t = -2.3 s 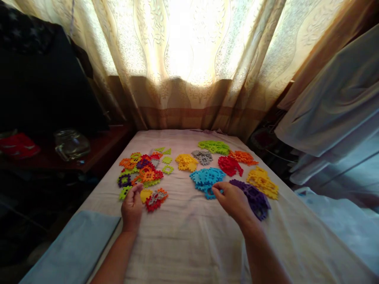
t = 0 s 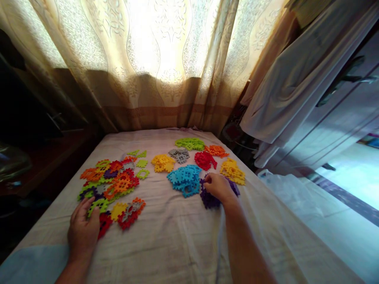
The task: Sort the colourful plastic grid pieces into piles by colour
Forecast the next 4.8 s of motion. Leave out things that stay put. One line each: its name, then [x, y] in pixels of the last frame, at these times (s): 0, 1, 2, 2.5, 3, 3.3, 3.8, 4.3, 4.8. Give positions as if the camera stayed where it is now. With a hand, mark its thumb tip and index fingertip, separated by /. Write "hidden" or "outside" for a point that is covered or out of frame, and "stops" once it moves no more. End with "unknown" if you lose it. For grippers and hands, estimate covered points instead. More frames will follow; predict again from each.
purple grid piece: [110, 174] [110, 174] [110, 175] [165, 171] [219, 179] hidden hidden hidden hidden
left hand: [96, 206]/[95, 200] [92, 209]/[93, 200] [87, 210]/[90, 201] [91, 207]/[91, 199] [94, 206]/[93, 200] [94, 206]/[93, 199] [89, 209]/[92, 200] [85, 210]/[88, 201] [86, 209]/[88, 201]
right hand: [208, 184]/[205, 183] [162, 187]/[161, 190] [108, 178]/[111, 176] [170, 172]/[166, 170] [225, 178]/[221, 174] [228, 184]/[220, 177] [203, 180]/[196, 176] [140, 209]/[133, 200] [138, 204]/[136, 203]

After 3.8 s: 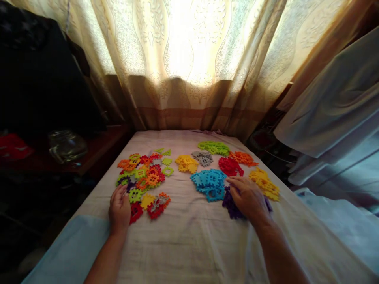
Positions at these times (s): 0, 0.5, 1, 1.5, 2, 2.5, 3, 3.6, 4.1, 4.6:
grey grid piece: [158, 203] [158, 203] [158, 196] [199, 153] hidden hidden hidden hidden hidden hidden
lime green grid piece: [136, 195] [136, 195] [136, 195] [136, 195] [136, 195] [136, 195] [134, 198] [143, 185] [205, 143] hidden
right hand: [231, 186]/[223, 181] [166, 203]/[160, 193] [164, 197]/[162, 196] [202, 151]/[200, 154] [201, 153]/[200, 155] [148, 191]/[147, 192] [137, 203]/[140, 193] [149, 185]/[148, 185] [207, 145]/[205, 146] [209, 146]/[207, 148]

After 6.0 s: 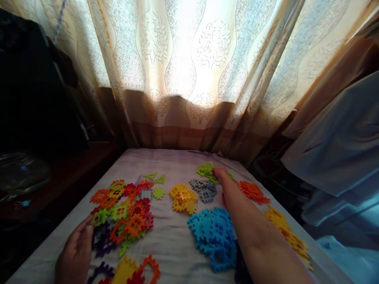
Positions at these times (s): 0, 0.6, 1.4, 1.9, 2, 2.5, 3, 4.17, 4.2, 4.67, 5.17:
red window grid piece: [136, 279] [136, 279] [136, 279] [136, 279] [136, 279] [136, 279] [136, 279] outside outside [242, 195] hidden
left hand: [88, 227]/[91, 219] [88, 229]/[92, 220] [80, 231]/[83, 219] [83, 230]/[87, 219] [83, 230]/[87, 218] [85, 227]/[91, 218] [118, 246]/[121, 230] outside outside/[179, 283] outside/[164, 273] [152, 283]/[159, 266]
right hand: [209, 164]/[212, 164] [190, 173]/[188, 172] [92, 209]/[101, 197] [143, 179]/[149, 173] [143, 181]/[149, 176] [141, 210]/[143, 201] outside outside outside [247, 199]/[242, 199] [245, 199]/[239, 195]

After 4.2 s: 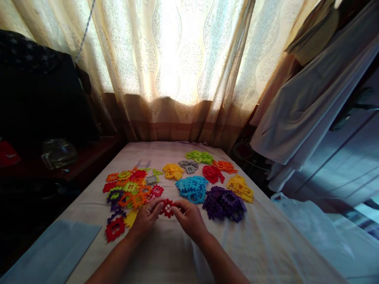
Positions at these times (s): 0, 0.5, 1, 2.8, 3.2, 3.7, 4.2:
red window grid piece: [168, 208] [214, 164] hidden hidden hidden hidden hidden
red grid piece: [157, 191] [157, 191] [157, 191] [215, 168] hidden hidden hidden
red grid piece: hidden hidden hidden [151, 198] [151, 198] [152, 197] [165, 190]
left hand: [163, 202]/[166, 202] [156, 206]/[158, 200] [151, 204]/[156, 199] [124, 204]/[126, 199] stops
right hand: [174, 204]/[171, 206] [216, 165]/[214, 167] [215, 166]/[212, 165] [215, 165]/[214, 169] [199, 168]/[197, 167] [152, 203]/[151, 193] [167, 193]/[169, 189]

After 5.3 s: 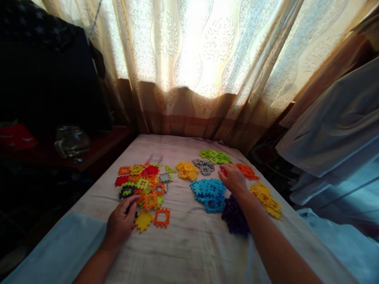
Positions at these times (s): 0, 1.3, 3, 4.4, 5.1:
orange square frame piece: [162, 218] [171, 207] [239, 165] hidden hidden
left hand: [135, 203]/[138, 197] [138, 206]/[141, 200] [131, 203]/[134, 198] [137, 204]/[140, 199] [141, 205]/[145, 200]
right hand: [219, 172]/[217, 168] [178, 209]/[173, 206] [243, 165]/[238, 166] [188, 216]/[181, 213] [188, 216]/[182, 214]

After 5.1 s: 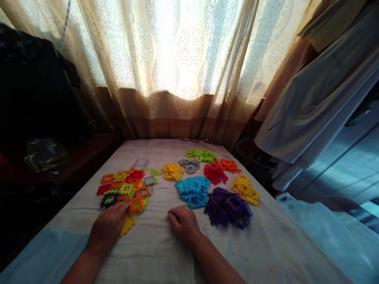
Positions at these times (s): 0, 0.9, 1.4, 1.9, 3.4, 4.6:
orange window grid piece: [136, 205] [137, 202] [158, 205] [162, 210] [223, 161] hidden
left hand: [124, 212]/[130, 206] [135, 210]/[136, 196] [152, 212]/[155, 195] [157, 218]/[159, 199] [155, 216]/[159, 202] [125, 211]/[126, 202]
right hand: [172, 216]/[166, 215] [171, 216]/[166, 217] [165, 222]/[166, 198] [166, 221]/[164, 202] [221, 160]/[222, 156] [170, 172]/[167, 173]

